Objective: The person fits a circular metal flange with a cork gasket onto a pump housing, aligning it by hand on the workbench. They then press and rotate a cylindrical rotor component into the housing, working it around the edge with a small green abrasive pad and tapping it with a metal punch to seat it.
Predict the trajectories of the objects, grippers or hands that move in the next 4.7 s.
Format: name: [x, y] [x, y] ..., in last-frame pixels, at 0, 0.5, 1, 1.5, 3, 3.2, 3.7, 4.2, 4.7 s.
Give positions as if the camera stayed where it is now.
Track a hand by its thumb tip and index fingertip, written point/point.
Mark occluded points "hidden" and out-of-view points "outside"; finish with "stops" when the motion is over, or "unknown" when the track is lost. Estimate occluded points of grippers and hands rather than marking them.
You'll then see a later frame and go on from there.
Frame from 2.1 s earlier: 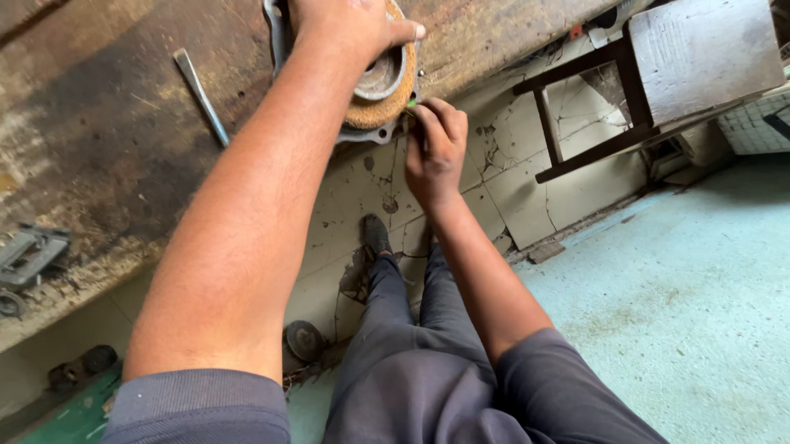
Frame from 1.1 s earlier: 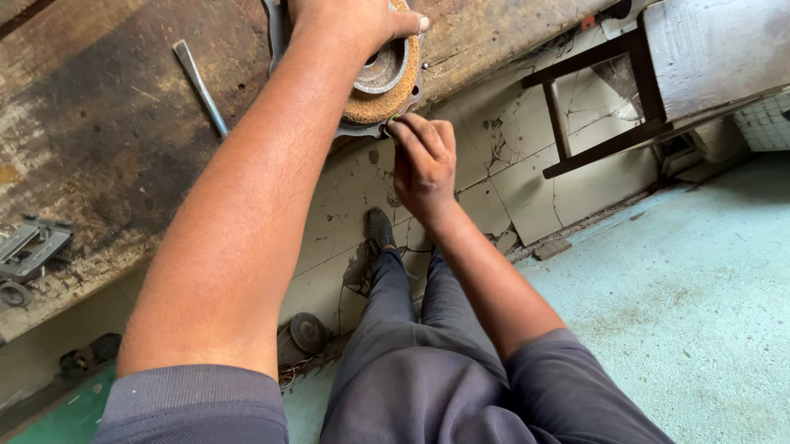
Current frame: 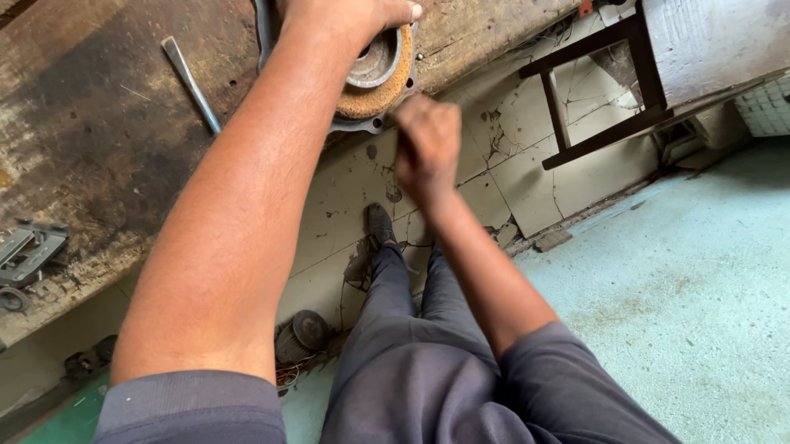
small green abrasive pad: [397, 107] [457, 117] [412, 77] [417, 74] [409, 83] [409, 81] [412, 79] [395, 107] [397, 101]
right hand: [404, 120]/[394, 107] [456, 127]/[455, 113] [423, 88]/[417, 71] [425, 90]/[416, 74] [415, 99]/[406, 83] [418, 95]/[408, 81] [421, 106]/[409, 91] [420, 102]/[409, 86] [427, 108]/[409, 90]

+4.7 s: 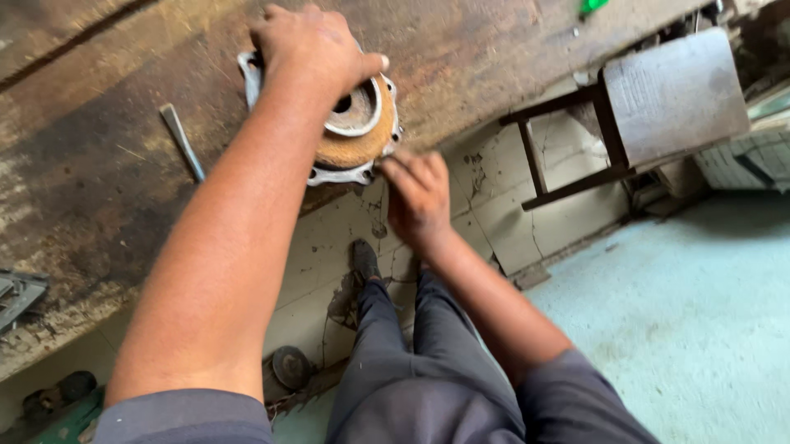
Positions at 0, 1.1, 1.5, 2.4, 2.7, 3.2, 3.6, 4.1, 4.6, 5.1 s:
round rusty metal flange with bolt holes: [323, 106] [322, 109] [321, 107] [323, 104] [324, 108] [329, 121] [325, 119] [317, 117] stops
small green abrasive pad: [380, 163] [381, 163] [382, 161] [405, 164] [395, 142] [399, 147] [393, 151] [393, 145] [394, 140] [391, 147]
left hand: [386, 64]/[316, 21] [385, 70]/[319, 36] [383, 67]/[319, 32] [383, 69]/[324, 36] [383, 70]/[323, 42] [396, 80]/[330, 46] [392, 79]/[329, 42] [388, 78]/[323, 47] [390, 80]/[325, 46] [390, 82]/[328, 52]
right hand: [409, 169]/[392, 155] [391, 164]/[383, 154] [402, 164]/[390, 153] [415, 177]/[406, 163] [406, 155]/[400, 141] [404, 168]/[394, 154] [401, 164]/[391, 148] [397, 161]/[388, 145] [401, 164]/[389, 145] [403, 158]/[394, 140]

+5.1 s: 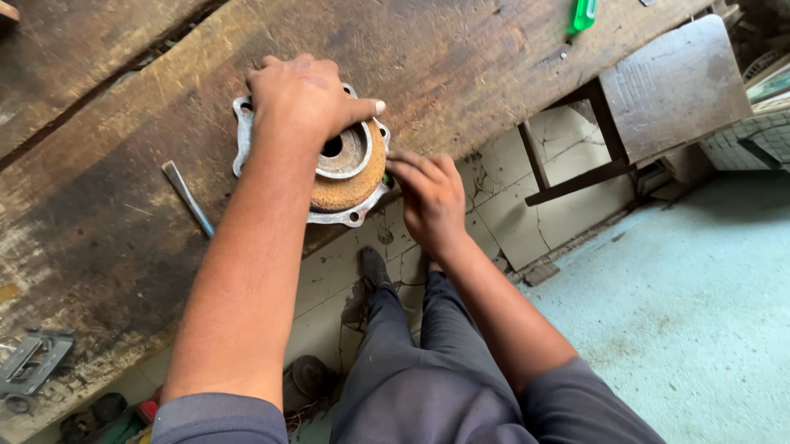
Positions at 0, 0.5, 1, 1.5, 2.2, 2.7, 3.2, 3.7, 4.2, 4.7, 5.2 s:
round rusty metal flange with bolt holes: [315, 149] [319, 146] [324, 156] [324, 155] [323, 170] [323, 161] stops
small green abrasive pad: [389, 178] [405, 194] [383, 208] [384, 211] [379, 220] [381, 217] [397, 197] [400, 187] [392, 202] [384, 208] [380, 217]
left hand: [382, 112]/[318, 86] [381, 107]/[315, 78] [373, 101]/[299, 78] [359, 105]/[285, 86] [370, 142]/[293, 89] [371, 135]/[291, 80] [372, 128]/[288, 86] [378, 130]/[289, 91] [375, 127]/[285, 92] [377, 128]/[292, 85] [375, 129]/[289, 96]
right hand: [402, 186]/[391, 171] [423, 207]/[407, 193] [393, 208]/[386, 200] [393, 222]/[381, 207] [398, 216]/[384, 209] [399, 219]/[385, 214] [392, 221]/[382, 217] [404, 216]/[391, 212] [402, 216]/[389, 207] [409, 215]/[392, 210] [390, 231]/[378, 226]

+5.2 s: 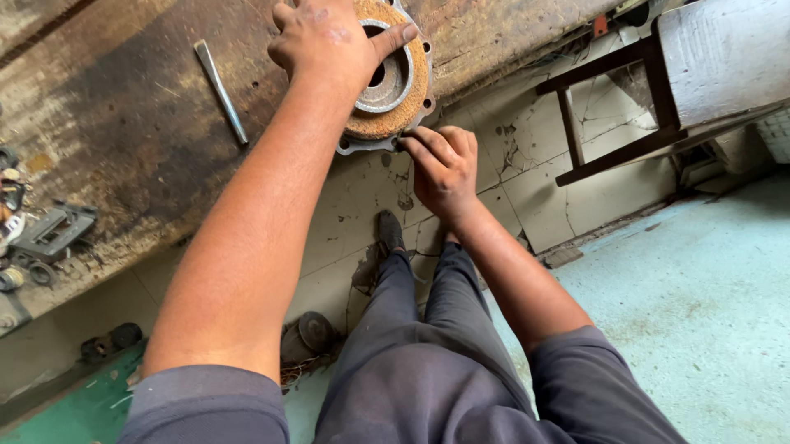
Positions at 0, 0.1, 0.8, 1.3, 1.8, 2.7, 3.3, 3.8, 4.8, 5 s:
small green abrasive pad: [405, 136] [403, 137] [416, 126] [410, 137] [431, 104] [432, 105] [431, 101] [435, 104] [455, 105] [436, 92]
right hand: [413, 154]/[402, 144] [417, 155]/[405, 144] [431, 133]/[416, 121] [436, 129]/[425, 122] [431, 138]/[417, 130] [436, 125]/[425, 110] [437, 127]/[426, 111] [442, 126]/[429, 107] [459, 115]/[453, 104] [451, 106]/[444, 93]

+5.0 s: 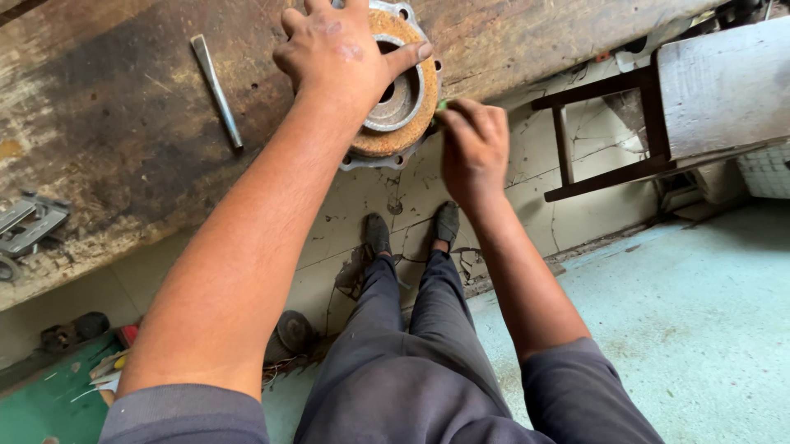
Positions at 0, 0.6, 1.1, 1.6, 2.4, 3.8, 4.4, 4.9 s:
round rusty metal flange with bolt holes: [368, 88] [364, 92] [357, 87] [366, 90] [372, 90] [384, 94] [393, 85] [393, 81]
small green abrasive pad: [442, 109] [443, 117] [496, 162] [456, 133] [433, 138] [419, 158] [427, 149] [415, 385]
left hand: [424, 58]/outside [420, 63]/outside [408, 57]/outside [406, 40]/[319, 4] [401, 34]/outside [413, 36]/[373, 4] [422, 20]/[381, 2] [417, 21]/outside
right hand: [455, 123]/[450, 111] [449, 145]/[437, 126] [497, 168]/[495, 153] [464, 145]/[460, 129] [446, 151]/[433, 139] [424, 173]/[415, 159] [436, 163]/[427, 149] [454, 373]/[461, 360]

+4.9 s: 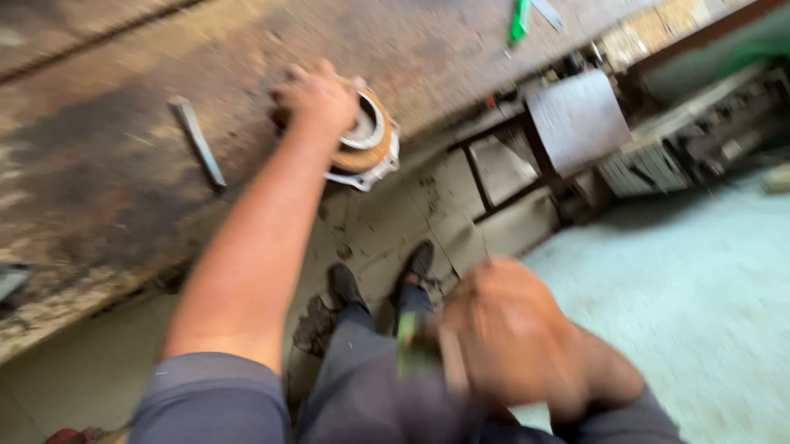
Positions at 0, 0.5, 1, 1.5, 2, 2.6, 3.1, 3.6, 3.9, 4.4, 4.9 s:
small green abrasive pad: [413, 345] outside [374, 174] [368, 181] [368, 180] [367, 180] [389, 167] [366, 182] [384, 174] [378, 175] [363, 180]
left hand: [357, 82]/[321, 69] [355, 81]/[302, 79] [354, 82]/[319, 69] stops
right hand: [442, 326]/[446, 315] [475, 418]/[472, 412] [391, 185]/[385, 175] [385, 188]/[374, 176] [385, 185]/[378, 174] [385, 182]/[377, 171] [386, 185]/[378, 172] [387, 187]/[378, 175] [390, 189]/[380, 177] [388, 188]/[378, 175] [385, 183]/[376, 170]

